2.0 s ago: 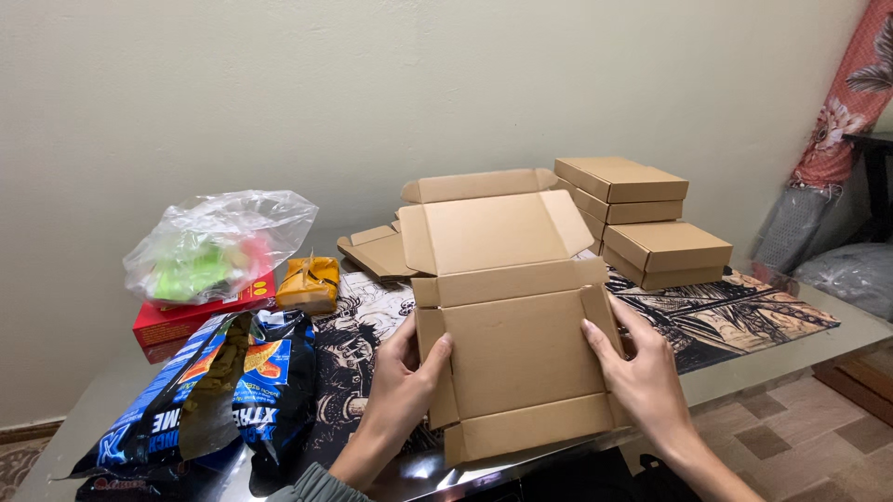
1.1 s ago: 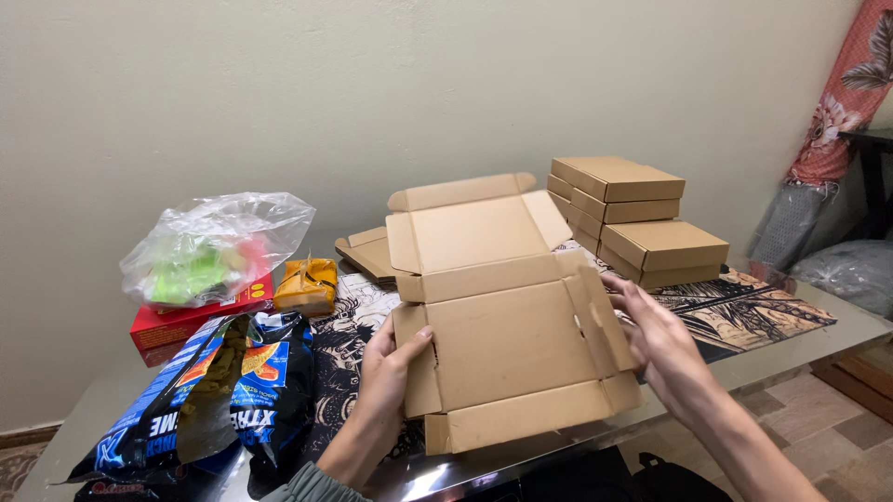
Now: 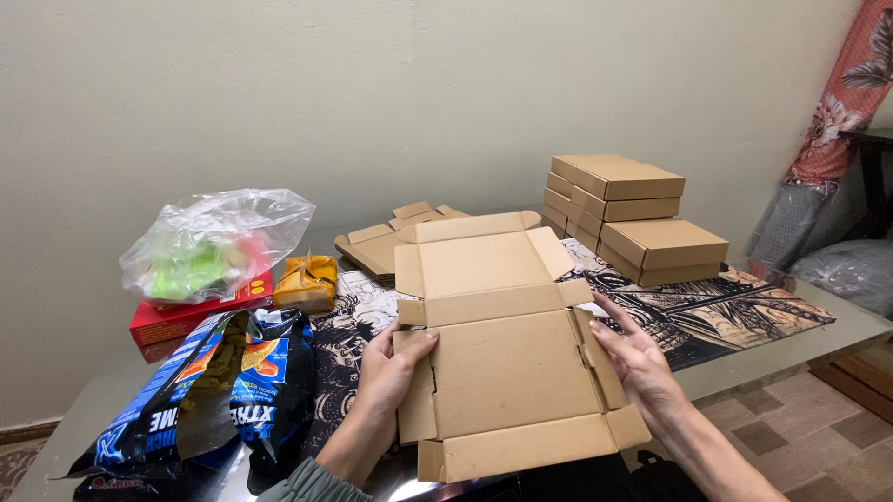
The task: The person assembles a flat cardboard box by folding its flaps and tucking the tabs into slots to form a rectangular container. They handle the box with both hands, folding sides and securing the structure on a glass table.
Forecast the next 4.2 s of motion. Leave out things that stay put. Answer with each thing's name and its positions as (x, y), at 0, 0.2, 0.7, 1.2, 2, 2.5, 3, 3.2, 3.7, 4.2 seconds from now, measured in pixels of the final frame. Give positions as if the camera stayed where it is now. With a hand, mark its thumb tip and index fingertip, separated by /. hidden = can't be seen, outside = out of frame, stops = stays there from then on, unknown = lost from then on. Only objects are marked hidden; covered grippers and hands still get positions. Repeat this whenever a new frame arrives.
unfolded brown cardboard box: (502, 335) (504, 339) (510, 352) (510, 356) (509, 366) (503, 363) (512, 371) (512, 372) (509, 384) (510, 388)
left hand: (437, 341)/(431, 320) (439, 343)/(430, 319) (447, 347)/(439, 322) (446, 351)/(442, 324) (430, 338)/(415, 328) (417, 331)/(426, 320) (422, 336)/(431, 323) (421, 337)/(431, 323) (427, 342)/(437, 332) (429, 344)/(441, 334)
right hand: (597, 336)/(594, 300) (609, 325)/(595, 301) (599, 329)/(600, 322) (601, 324)/(580, 331) (600, 332)/(588, 303) (595, 329)/(581, 300) (609, 321)/(590, 294) (604, 322)/(588, 288) (589, 334)/(564, 309) (585, 335)/(562, 312)

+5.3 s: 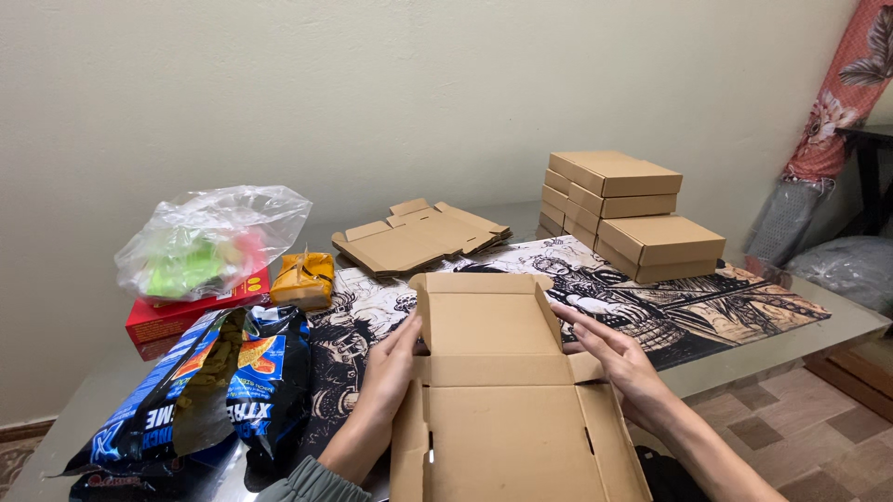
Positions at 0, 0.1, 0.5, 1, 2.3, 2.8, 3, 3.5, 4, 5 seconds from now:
unfolded brown cardboard box: (502, 388) (503, 391) (517, 396) (530, 422) (519, 432) (516, 431) (516, 427) (510, 332) (507, 330) (515, 337)
left hand: (418, 328)/(423, 313) (421, 325)/(429, 313) (449, 347)/(433, 321) (461, 369)/(430, 314) (434, 375)/(447, 309) (425, 353)/(424, 322) (422, 356)/(417, 324) (407, 347)/(375, 315) (397, 351)/(375, 318) (387, 355)/(391, 321)
right hand: (576, 334)/(553, 312) (576, 335)/(553, 314) (593, 320)/(575, 300) (594, 325)/(592, 301) (585, 334)/(570, 298) (580, 337)/(568, 311) (590, 326)/(571, 307) (645, 319)/(607, 318) (603, 333)/(604, 317) (608, 334)/(606, 325)

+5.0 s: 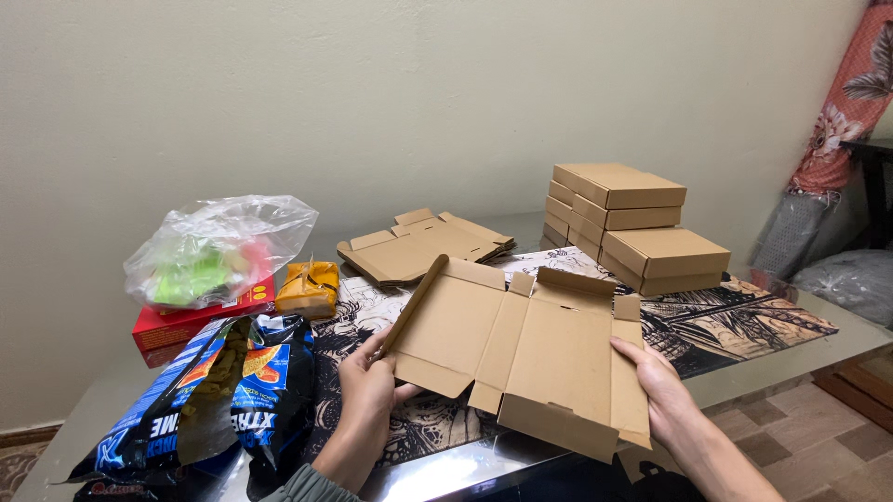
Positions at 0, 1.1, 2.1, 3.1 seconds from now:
unfolded brown cardboard box: (519, 349) (544, 355) (537, 357) (530, 348)
left hand: (391, 365)/(396, 331) (474, 376)/(453, 311) (465, 378)/(474, 350) (473, 357)/(487, 349)

